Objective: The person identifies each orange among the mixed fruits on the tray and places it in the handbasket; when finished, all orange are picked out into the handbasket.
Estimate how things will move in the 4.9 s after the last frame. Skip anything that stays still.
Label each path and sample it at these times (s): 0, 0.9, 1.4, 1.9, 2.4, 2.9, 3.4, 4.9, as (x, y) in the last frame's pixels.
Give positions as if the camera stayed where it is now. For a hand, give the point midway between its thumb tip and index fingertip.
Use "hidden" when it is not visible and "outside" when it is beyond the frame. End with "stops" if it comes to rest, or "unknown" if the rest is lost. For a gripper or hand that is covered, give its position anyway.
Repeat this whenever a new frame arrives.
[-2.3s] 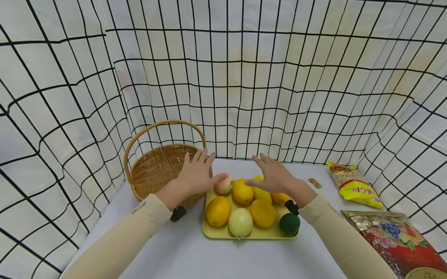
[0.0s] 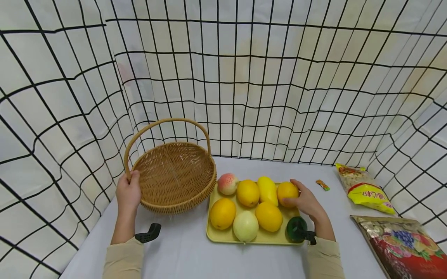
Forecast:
orange: (288, 195) (291, 182) (274, 178) (251, 180) (223, 181) (207, 178) (196, 178) (172, 195)
right hand: (277, 189) (282, 175) (265, 172) (241, 175) (216, 177) (199, 173) (187, 174) (161, 191)

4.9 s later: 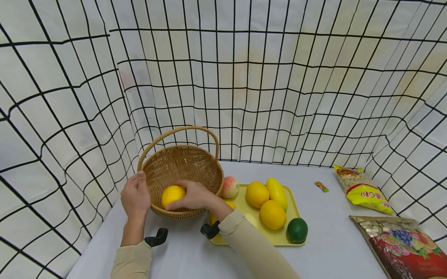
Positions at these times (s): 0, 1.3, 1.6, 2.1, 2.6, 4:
orange: (174, 198) (178, 197) (180, 194) (180, 189) stops
left hand: (137, 175) (131, 181) stops
right hand: (163, 194) (161, 190) (165, 192) (178, 195) (203, 188) (214, 207)

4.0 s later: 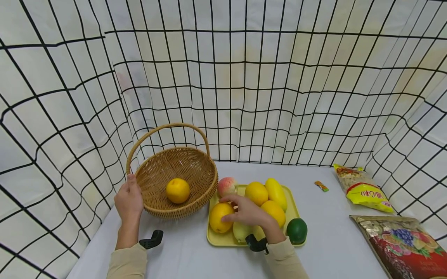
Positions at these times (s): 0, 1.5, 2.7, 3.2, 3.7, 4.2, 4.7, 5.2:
orange: (221, 218) (223, 214) (226, 196) (226, 187) (213, 185) (198, 183) (189, 186) (183, 192)
right hand: (212, 208) (211, 208) (213, 191) (216, 183) (207, 181) (188, 180) (178, 182) (172, 189)

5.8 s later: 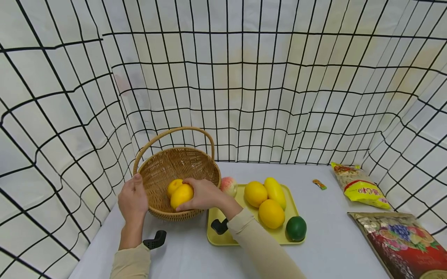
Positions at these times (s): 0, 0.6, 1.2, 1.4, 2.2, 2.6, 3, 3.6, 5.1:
right hand: (172, 193) (172, 196) (177, 185) (181, 183) (209, 194) (228, 188) (245, 185) (259, 196) (255, 210)

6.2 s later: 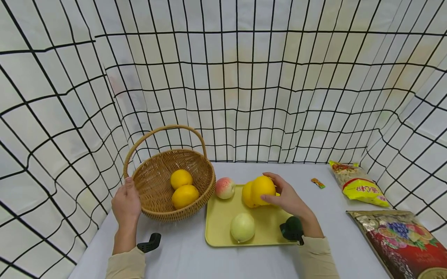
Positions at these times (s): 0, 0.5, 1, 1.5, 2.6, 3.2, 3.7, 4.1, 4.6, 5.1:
orange: (263, 190) (254, 182) (252, 180) (242, 181) (209, 178) (197, 181) (185, 187) (176, 193) (171, 195) (161, 193)
right hand: (253, 185) (247, 177) (243, 175) (235, 175) (201, 174) (188, 177) (175, 183) (166, 188) (161, 192) (161, 194)

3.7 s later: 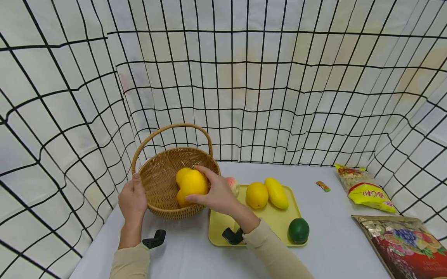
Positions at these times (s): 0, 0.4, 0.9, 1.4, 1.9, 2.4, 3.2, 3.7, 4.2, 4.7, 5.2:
orange: (193, 185) (184, 191) (179, 193) (169, 190) stops
right hand: (181, 181) (172, 186) (167, 189) (167, 191) (168, 189) (182, 186) (225, 179) (243, 177) (253, 177) (251, 181) (249, 186)

